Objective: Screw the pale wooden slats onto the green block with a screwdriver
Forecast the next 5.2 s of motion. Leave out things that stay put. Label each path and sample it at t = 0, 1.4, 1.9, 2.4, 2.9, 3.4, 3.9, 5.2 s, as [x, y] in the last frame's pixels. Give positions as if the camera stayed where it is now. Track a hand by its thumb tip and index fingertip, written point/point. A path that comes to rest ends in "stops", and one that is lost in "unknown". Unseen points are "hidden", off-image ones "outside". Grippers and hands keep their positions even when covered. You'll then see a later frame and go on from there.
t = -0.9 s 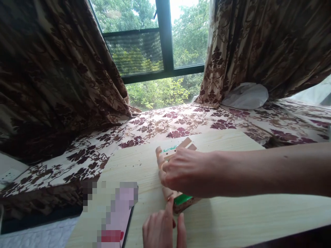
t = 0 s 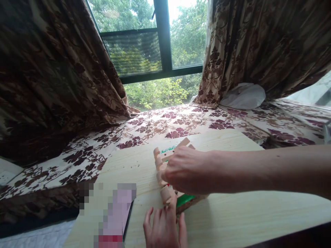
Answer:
right hand: [175, 181]/[178, 183] [178, 190]/[171, 188] [177, 187]/[178, 189] [177, 181]/[179, 184] [178, 181]/[180, 181] [179, 181]/[186, 182] [179, 181]/[180, 182] [178, 179]/[183, 182]

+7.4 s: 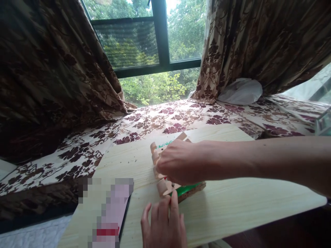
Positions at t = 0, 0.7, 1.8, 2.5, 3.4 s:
left hand: [173, 211]/[176, 195] [169, 211]/[165, 190] stops

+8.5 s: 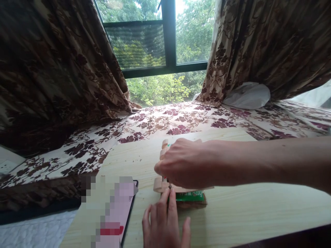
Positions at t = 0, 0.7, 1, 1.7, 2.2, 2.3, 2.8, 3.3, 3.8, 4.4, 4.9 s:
right hand: [173, 176]/[176, 180] [172, 180]/[175, 187] [171, 175]/[173, 181] [167, 176]/[169, 181] [174, 179]/[174, 187] [173, 173]/[174, 181] [168, 189]/[168, 192] [169, 182]/[171, 187] [163, 176]/[169, 180] [162, 175]/[167, 177] [169, 180]/[173, 184]

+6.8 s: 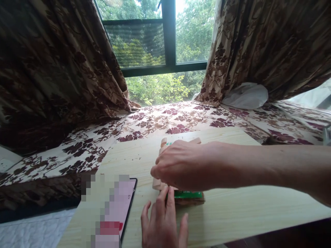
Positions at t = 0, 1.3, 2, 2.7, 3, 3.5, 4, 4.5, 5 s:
black-handled screwdriver: hidden [171, 164] [165, 166] [179, 172] [179, 171] [177, 166] [177, 165] [177, 165] [180, 166]
left hand: [178, 210]/[173, 188] [177, 205]/[174, 191] [181, 203]/[178, 189] [184, 202]/[181, 187] stops
right hand: [173, 174]/[176, 182] [166, 169]/[172, 170] [160, 170]/[170, 169] [177, 173]/[180, 175] [175, 171]/[181, 172] [173, 164]/[181, 167] [172, 163]/[180, 164] [172, 162]/[179, 164] [177, 164]/[182, 165]

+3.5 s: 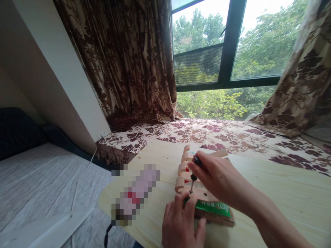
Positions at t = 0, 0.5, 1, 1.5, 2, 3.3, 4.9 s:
green block with pale wooden slats: [204, 186] [203, 186] [204, 187] [203, 186] [203, 184] [200, 180] [201, 178]
black-handled screwdriver: [195, 169] [196, 168] [196, 169] [199, 172] [197, 178] [192, 180] hidden
left hand: [194, 216]/[197, 196] [195, 216]/[197, 196] [196, 216]/[198, 196] [196, 215]/[198, 196] [195, 213]/[197, 193] [192, 206]/[195, 193] [191, 208]/[192, 202]
right hand: [192, 165]/[200, 172] [192, 164]/[200, 170] [192, 164]/[199, 169] [196, 167]/[202, 172] [202, 179]/[206, 186] [204, 175]/[203, 182] [192, 178]/[196, 188]

